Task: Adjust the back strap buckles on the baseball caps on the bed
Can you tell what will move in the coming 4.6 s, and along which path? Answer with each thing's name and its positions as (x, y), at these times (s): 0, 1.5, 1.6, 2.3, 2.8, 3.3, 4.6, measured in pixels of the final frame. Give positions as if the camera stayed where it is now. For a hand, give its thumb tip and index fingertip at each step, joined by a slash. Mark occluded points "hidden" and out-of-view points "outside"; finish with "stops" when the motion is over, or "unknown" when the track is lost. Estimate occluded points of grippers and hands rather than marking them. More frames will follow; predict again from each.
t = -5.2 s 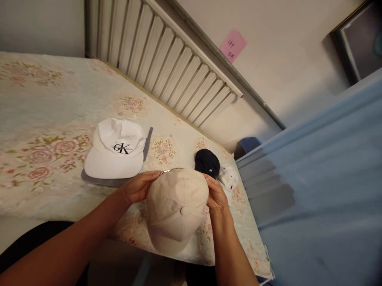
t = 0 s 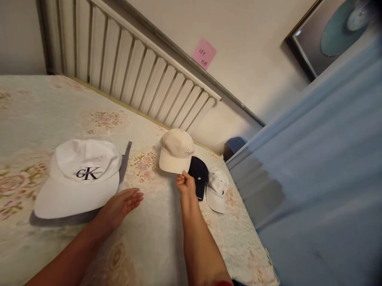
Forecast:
beige baseball cap: (176, 151) hidden (168, 169) stops
white CK logo baseball cap: (81, 176) (81, 176) (81, 176) (81, 176) (81, 176) (81, 176) (107, 163)
left hand: (138, 191)/(138, 191) (142, 195)/(140, 194) (142, 195)/(140, 193) (141, 198)/(141, 196) (141, 200)/(138, 200) (138, 202)/(137, 203) (123, 189)/(129, 189)

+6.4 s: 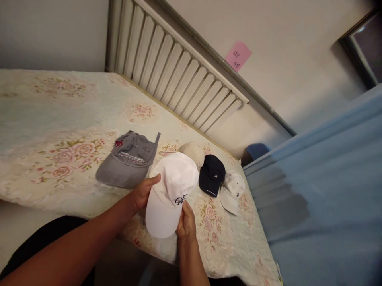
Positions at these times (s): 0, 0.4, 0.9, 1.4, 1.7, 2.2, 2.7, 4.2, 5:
white CK logo baseball cap: (171, 192) (175, 211) (194, 234) (206, 245) (210, 248) (214, 255) (203, 231) (211, 218) (218, 239)
left hand: (164, 177)/(177, 181) (172, 187)/(186, 195) (197, 208)/(209, 215) (212, 225)/(221, 225) (217, 229)/(222, 226) (217, 233)/(218, 226) (208, 222)/(207, 213) (224, 224)/(220, 206) (245, 258)/(241, 244)
right hand: (183, 200)/(178, 196) (185, 213)/(180, 204) (200, 239)/(192, 227) (210, 269)/(195, 255) (215, 278)/(199, 262) outside/(212, 261) outside/(203, 251) (202, 275)/(210, 242) (236, 253)/(232, 229)

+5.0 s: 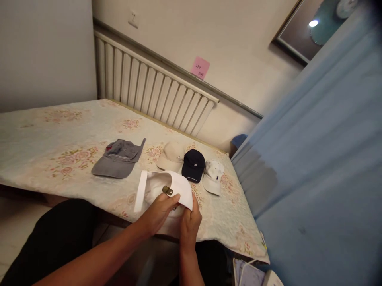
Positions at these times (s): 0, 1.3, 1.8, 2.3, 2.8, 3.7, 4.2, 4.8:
white CK logo baseball cap: (168, 190) (167, 207) (164, 205) (166, 206) (167, 207) (165, 208) stops
left hand: (181, 195)/(184, 190) (151, 200)/(150, 202) (151, 201)/(148, 203) (153, 202)/(151, 204) (153, 203)/(151, 205) (151, 203)/(152, 202) stops

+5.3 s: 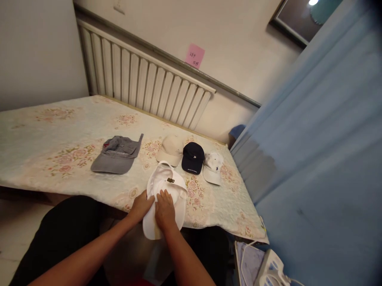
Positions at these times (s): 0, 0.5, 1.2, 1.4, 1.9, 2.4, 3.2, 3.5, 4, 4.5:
white CK logo baseball cap: (165, 199) (165, 201) (164, 199) (162, 199) (159, 198) (155, 195) (154, 182) stops
left hand: (152, 196)/(153, 193) (152, 187)/(150, 186) (160, 168)/(164, 167) (157, 165)/(159, 166) (151, 159)/(150, 165) (151, 160)/(151, 166) (146, 156)/(149, 158) (145, 155)/(148, 156) (153, 165)/(155, 164) (155, 166)/(155, 166)
right hand: (158, 202)/(157, 194) (158, 204)/(157, 193) (159, 207)/(157, 193) (159, 206)/(157, 193) (161, 199)/(162, 190) (169, 177)/(168, 181) (163, 161)/(163, 165) (161, 161)/(160, 167) (157, 162)/(155, 167) (156, 165)/(153, 169)

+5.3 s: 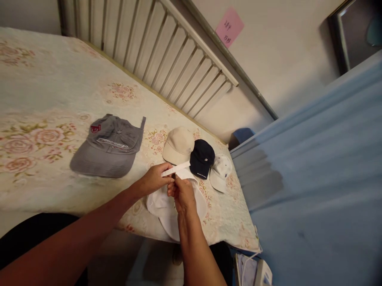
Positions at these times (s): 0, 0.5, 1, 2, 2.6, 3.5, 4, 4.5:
left hand: (173, 180)/(173, 177) (172, 179)/(175, 176) (171, 168)/(168, 169) (173, 174)/(169, 175) (171, 178)/(166, 181) (171, 180)/(165, 184) (173, 180)/(168, 183) (169, 171)/(171, 178)
right hand: (175, 174)/(170, 179) (175, 174)/(173, 178) (178, 174)/(179, 179) (181, 175)/(182, 181) (183, 177)/(184, 183) (182, 179)/(185, 184) (178, 180)/(181, 186) (178, 180)/(180, 185)

